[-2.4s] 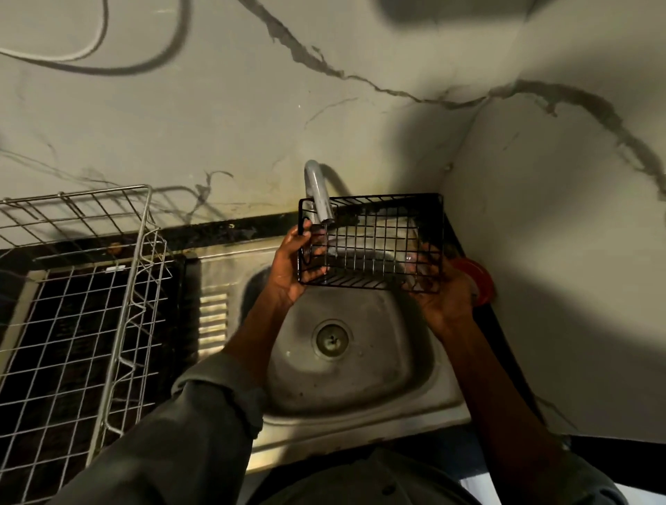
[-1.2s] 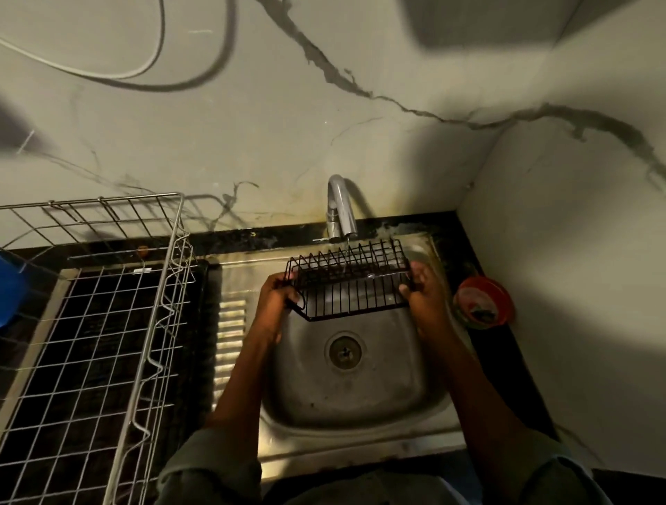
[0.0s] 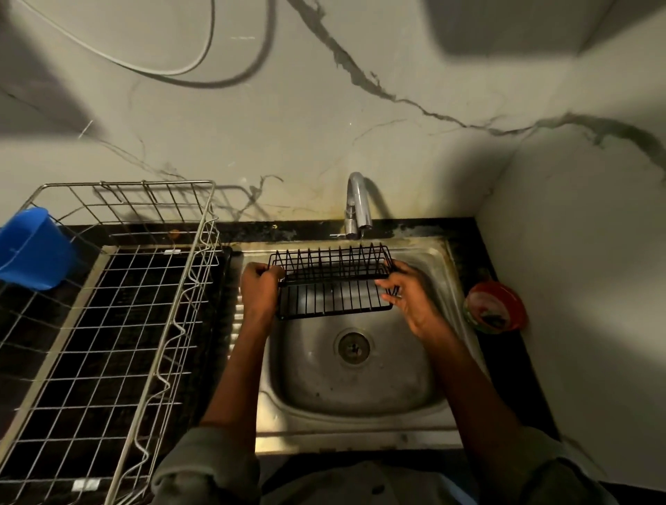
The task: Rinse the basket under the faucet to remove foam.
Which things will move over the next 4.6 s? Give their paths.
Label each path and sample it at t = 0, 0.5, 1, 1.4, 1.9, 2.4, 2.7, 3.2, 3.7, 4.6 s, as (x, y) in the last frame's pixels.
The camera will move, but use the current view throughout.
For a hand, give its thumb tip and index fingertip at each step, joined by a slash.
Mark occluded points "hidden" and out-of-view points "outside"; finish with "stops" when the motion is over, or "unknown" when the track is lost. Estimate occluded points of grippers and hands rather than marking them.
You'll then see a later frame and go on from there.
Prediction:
black wire basket: (333, 280) (381, 283) (411, 273) (403, 276) (354, 274) (328, 276) (309, 279) (359, 289) (367, 296) (390, 291)
left hand: (280, 269)/(277, 269) (327, 267)/(325, 266) (364, 254)/(361, 251) (350, 266)/(346, 261) (305, 269)/(296, 266) (278, 260)/(271, 260) (263, 266)/(253, 266) (332, 301)/(324, 280) (378, 313)/(383, 296) (346, 269)/(349, 274)
right hand: (383, 282)/(378, 262) (434, 289)/(435, 271) (463, 291)/(463, 263) (463, 288)/(459, 255) (411, 278)/(401, 252) (386, 275)/(381, 248) (365, 257)/(359, 246) (412, 270)/(400, 284) (360, 271)/(363, 275) (415, 294)/(408, 281)

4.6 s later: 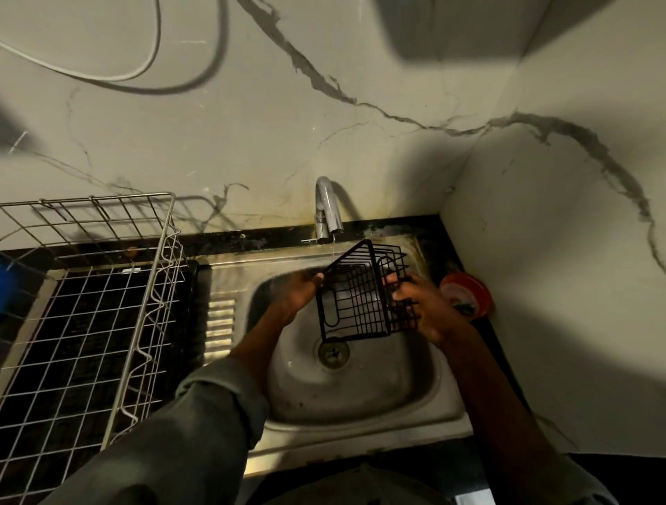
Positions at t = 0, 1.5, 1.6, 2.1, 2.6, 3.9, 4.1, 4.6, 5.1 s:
black wire basket: (366, 293) (346, 283) (338, 283) (290, 294) (291, 310) (361, 278) (373, 280) (331, 289) (296, 291)
left hand: (321, 274)/(324, 279) (292, 268)/(297, 256) (286, 269)/(289, 257) (244, 314)/(236, 296) (242, 341)/(252, 336) (299, 277)/(317, 272) (316, 265)/(322, 260) (271, 275)/(279, 274) (238, 319)/(230, 298)
right hand: (390, 294)/(383, 282) (405, 263)/(400, 267) (402, 258)/(392, 260) (328, 250)/(332, 249) (324, 277)/(322, 257) (412, 244)/(408, 236) (425, 251)/(433, 248) (381, 264)/(381, 252) (347, 300)/(338, 288)

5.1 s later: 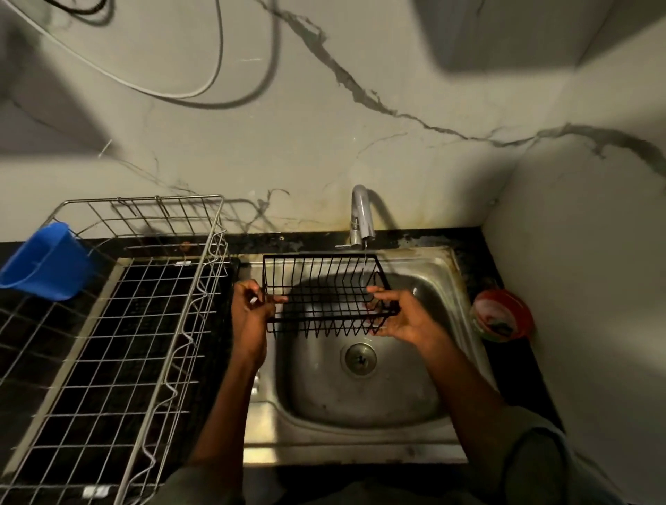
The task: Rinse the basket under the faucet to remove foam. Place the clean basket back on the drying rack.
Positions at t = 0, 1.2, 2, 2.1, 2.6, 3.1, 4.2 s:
black wire basket: (326, 294) (392, 323) (366, 307) (365, 312) (373, 319) (380, 313) (374, 337)
left hand: (270, 314)/(264, 294) (339, 220)/(359, 231) (301, 290)/(321, 292) (295, 297)/(313, 300) (295, 284)/(310, 286) (317, 293)/(307, 277) (320, 310)/(310, 321)
right hand: (375, 306)/(367, 294) (410, 324)/(422, 289) (416, 336)/(426, 277) (418, 357)/(420, 285) (422, 290)/(428, 282) (443, 305)/(471, 275) (437, 301)/(433, 301)

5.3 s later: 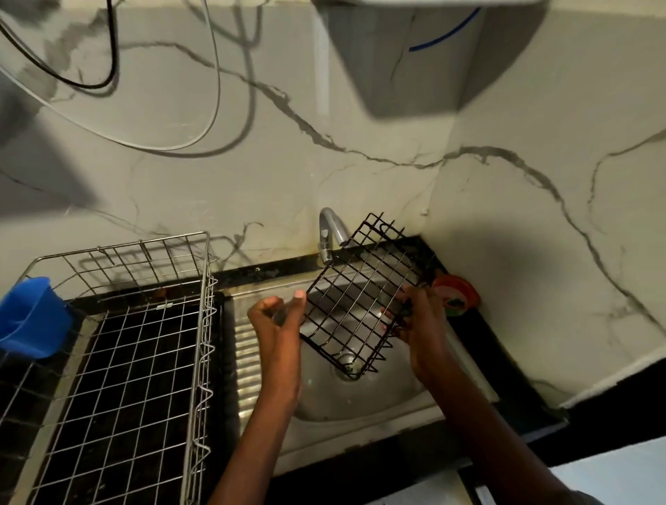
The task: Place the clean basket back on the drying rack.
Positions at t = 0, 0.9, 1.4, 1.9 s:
black wire basket: (361, 295) (298, 276) (78, 337) (101, 401)
left hand: (299, 296)/(284, 298) (255, 244)/(254, 241) (1, 316)/(18, 308) (63, 385)/(69, 375)
right hand: (409, 290)/(411, 287) (330, 239)/(344, 224) (92, 290)/(139, 276) (117, 362)/(152, 341)

